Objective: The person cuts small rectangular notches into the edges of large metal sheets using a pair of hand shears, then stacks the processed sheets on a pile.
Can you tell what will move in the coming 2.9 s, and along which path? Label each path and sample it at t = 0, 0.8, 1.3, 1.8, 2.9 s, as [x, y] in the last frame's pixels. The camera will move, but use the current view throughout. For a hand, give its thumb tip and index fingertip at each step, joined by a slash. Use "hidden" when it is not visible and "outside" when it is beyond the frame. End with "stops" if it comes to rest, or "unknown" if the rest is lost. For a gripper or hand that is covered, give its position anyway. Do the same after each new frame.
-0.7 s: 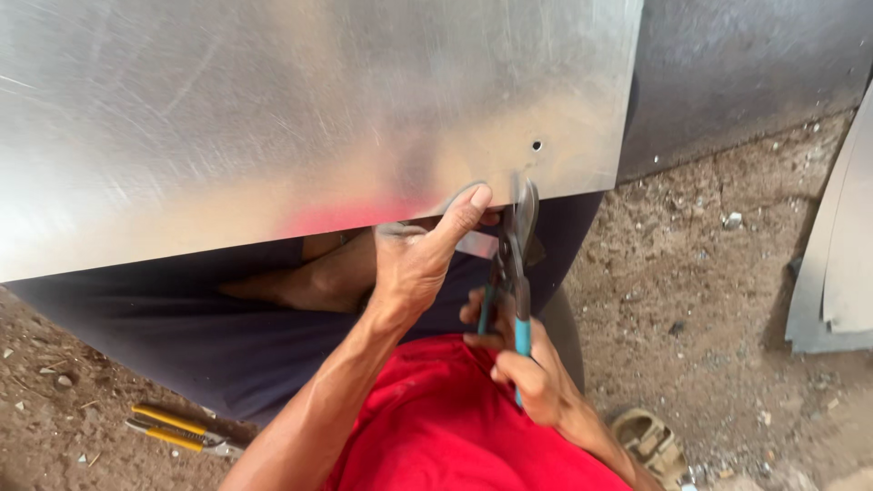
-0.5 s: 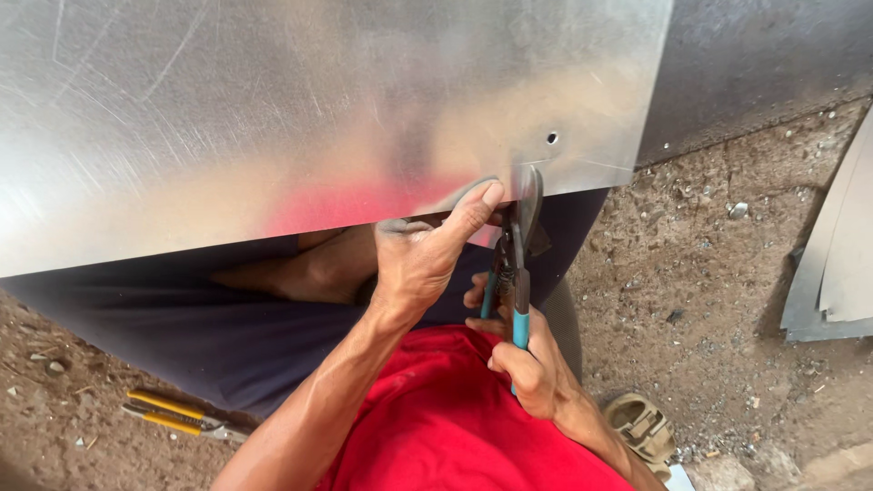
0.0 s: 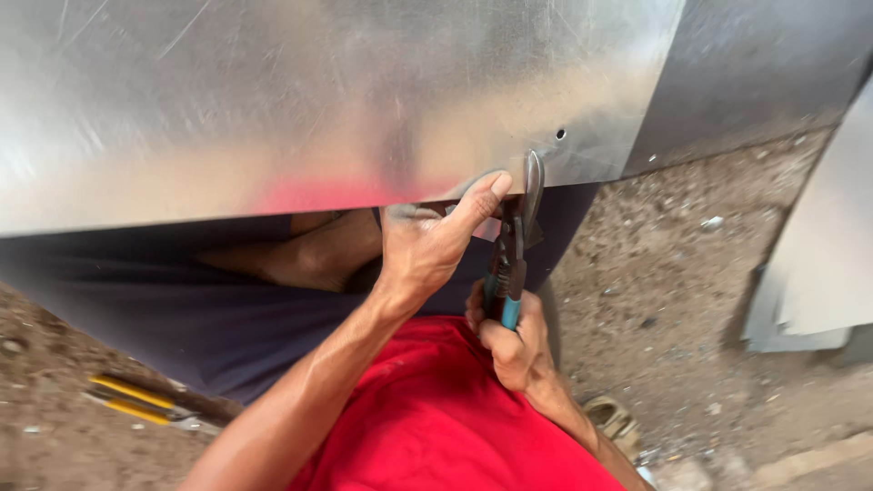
large metal sheet: [334, 98] [142, 126] [140, 148] [114, 137] [43, 128]
teal-handled hand shears: [514, 243] [437, 253] [415, 242] [385, 242] [498, 262]
left hand: [498, 186]/[500, 172] [258, 291]/[270, 267] [233, 287]/[259, 275] [227, 290]/[260, 292] [152, 284]/[107, 278]
right hand: [490, 326]/[475, 308] [488, 327]/[451, 274] [461, 304]/[442, 281] [427, 295]/[422, 285] [532, 310]/[533, 299]

